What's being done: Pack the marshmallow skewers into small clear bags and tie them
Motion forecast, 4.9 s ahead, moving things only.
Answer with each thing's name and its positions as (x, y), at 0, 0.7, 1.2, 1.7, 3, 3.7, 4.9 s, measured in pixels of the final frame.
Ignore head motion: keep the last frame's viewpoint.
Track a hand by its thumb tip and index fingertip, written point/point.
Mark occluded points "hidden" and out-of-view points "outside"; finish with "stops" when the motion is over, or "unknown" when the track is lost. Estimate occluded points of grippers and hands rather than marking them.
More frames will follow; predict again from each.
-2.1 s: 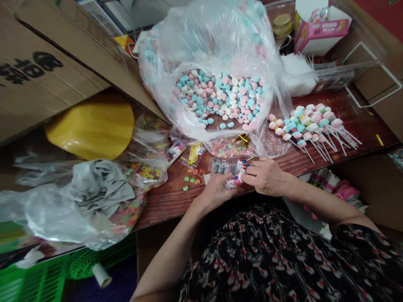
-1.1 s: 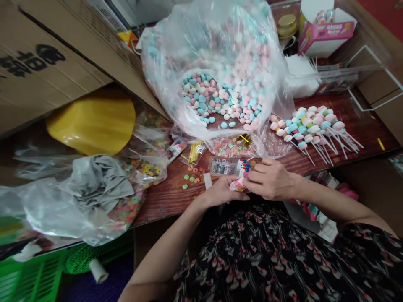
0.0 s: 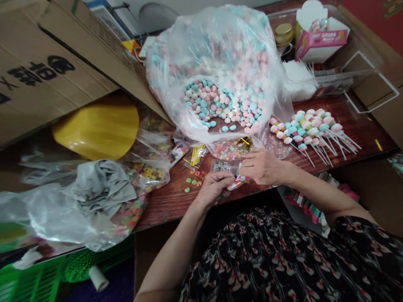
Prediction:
pastel marshmallow skewer: (236, 182) (226, 169) (229, 177) (224, 192) hidden (213, 188) (229, 182)
small clear printed bag: (235, 184) (227, 173) (230, 182) (223, 196) hidden (213, 192) (228, 186)
left hand: (237, 180)/(236, 180) (220, 168)/(224, 166) (224, 173)/(228, 175) (227, 175)/(227, 181) (243, 188)/(242, 190) (215, 172)/(219, 175) (232, 171)/(233, 177)
right hand: (245, 172)/(245, 176) (224, 168)/(226, 174) (224, 168)/(223, 171) (232, 165)/(226, 160) (246, 183)/(250, 187) (235, 143)/(237, 144) (237, 167)/(228, 169)

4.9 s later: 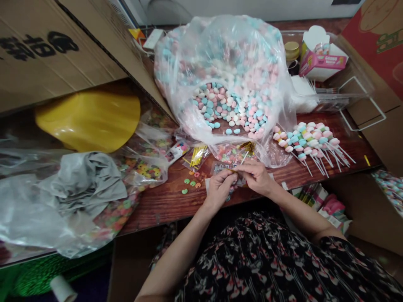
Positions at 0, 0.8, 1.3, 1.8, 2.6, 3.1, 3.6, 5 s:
pastel marshmallow skewer: (232, 186) (234, 201) (235, 210) (237, 192) (234, 180) (210, 210) hidden hidden
small clear printed bag: (230, 190) (232, 203) (233, 210) (236, 192) (234, 182) (209, 212) hidden hidden
gold twist tie: (237, 171) (245, 184) (249, 208) (244, 196) (236, 175) (215, 208) hidden hidden
left hand: (236, 175)/(236, 182) (247, 192)/(245, 198) (249, 214)/(247, 216) (240, 194)/(232, 191) (236, 182)/(236, 162) (204, 215)/(213, 210) unknown
right hand: (241, 171)/(232, 173) (250, 192)/(251, 194) (255, 212)/(251, 210) (248, 197)/(249, 198) (242, 175)/(241, 181) (215, 208)/(218, 207) (242, 195)/(240, 198) (300, 171)/(297, 173)

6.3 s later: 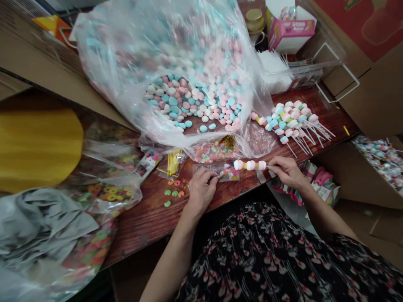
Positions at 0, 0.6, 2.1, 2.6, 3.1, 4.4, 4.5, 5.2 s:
pink and white marshmallow skewer: (251, 165) (247, 170) (240, 171) (236, 176) (234, 173) (234, 179) (232, 177) (234, 186)
small clear printed bag: (219, 173) (218, 175) (219, 177) (221, 179) (221, 178) (229, 185) (227, 183) (228, 196)
left hand: (217, 175)/(218, 178) (219, 176)/(219, 177) (222, 178)/(223, 177) (224, 181)/(229, 172) (218, 179)/(223, 166) (241, 194)/(237, 172) (234, 191)/(227, 162) (228, 211)/(229, 203)
right hand: (270, 167)/(270, 171) (267, 169)/(265, 173) (262, 164)/(260, 167) (258, 173)/(255, 176) (257, 170)/(253, 172) (248, 172)/(247, 175) (248, 170)/(249, 174) (255, 170)/(250, 174)

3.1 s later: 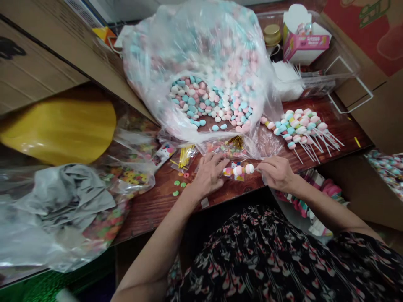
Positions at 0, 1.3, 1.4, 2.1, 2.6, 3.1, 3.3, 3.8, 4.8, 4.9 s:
pink and white marshmallow skewer: (240, 170) (239, 176) (238, 174) (239, 183) (240, 177) (240, 179) (241, 181) (236, 181) (236, 173) (236, 175)
small clear printed bag: (228, 172) (234, 178) (232, 176) (233, 187) (233, 180) (233, 180) (235, 184) (229, 182) (235, 174) (235, 176)
left hand: (224, 175)/(230, 164) (245, 191)/(242, 170) (239, 188)/(234, 159) (231, 206)/(233, 199) (239, 189)/(233, 185) (238, 188)/(233, 186) (237, 192)/(235, 188) (241, 192)/(232, 187) (236, 180)/(243, 169) (236, 182)/(242, 160)
right hand: (262, 169)/(258, 171) (254, 171)/(253, 173) (253, 169)/(254, 173) (260, 169)/(255, 173) (262, 170)/(259, 174) (263, 176)/(260, 179) (259, 171)/(259, 176) (256, 176)/(253, 179) (240, 173)/(239, 177) (240, 173)/(239, 176)

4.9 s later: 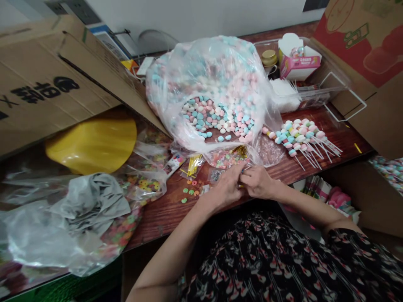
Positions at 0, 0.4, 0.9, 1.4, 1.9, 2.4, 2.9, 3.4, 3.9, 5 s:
pink and white marshmallow skewer: (241, 181) (235, 182) (240, 186) (238, 186) (238, 187) (240, 191) (236, 188) (238, 182) hidden (227, 186)
small clear printed bag: (240, 182) (231, 184) (237, 189) (236, 188) (236, 188) (238, 194) (236, 189) (238, 182) hidden (228, 189)
left hand: (241, 188)/(246, 167) (228, 189)/(231, 186) (242, 201)/(240, 195) (240, 195)/(238, 191) (236, 194)/(237, 192) (241, 206)/(238, 200) (243, 196)/(244, 194) (246, 192)/(248, 182) (235, 179)/(234, 183) (223, 178)/(229, 178)
right hand: (245, 179)/(244, 182) (248, 180)/(246, 183) (251, 182)/(250, 184) (250, 185)/(249, 188) (251, 184)/(250, 188) (246, 182)/(247, 186) (241, 186)/(240, 189) (253, 180)/(252, 185) (240, 180)/(238, 180) (225, 173)/(223, 177)

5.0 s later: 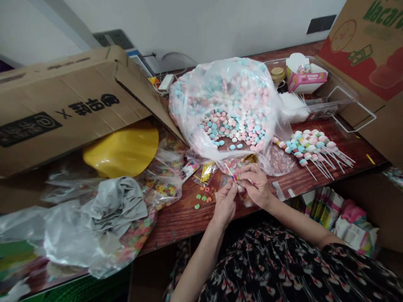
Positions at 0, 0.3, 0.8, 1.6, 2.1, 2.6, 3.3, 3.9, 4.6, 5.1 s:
pink and white marshmallow skewer: (242, 192) (244, 198) (235, 212) (236, 213) (236, 210) (236, 208) (238, 206) (246, 187) (235, 199) (235, 195)
small clear printed bag: (243, 195) (244, 201) (234, 216) (235, 216) (235, 214) (236, 212) (237, 209) (246, 190) (235, 202) (236, 198)
left hand: (238, 184)/(243, 185) (241, 187)/(243, 192) (245, 193)/(245, 200) (247, 199)/(246, 205) (252, 196)/(255, 201) (242, 193)/(242, 196) (243, 190)/(243, 194) (248, 174)/(248, 173) (235, 183)/(235, 183) (237, 180)/(236, 181)
right hand: (241, 179)/(239, 183) (239, 180)/(241, 185) (248, 190)/(242, 192) (252, 196)/(247, 196) (258, 191)/(258, 194) (260, 153)/(259, 154) (257, 153)/(256, 154) (261, 155)/(258, 157) (253, 157)/(255, 159) (254, 155)/(253, 156)

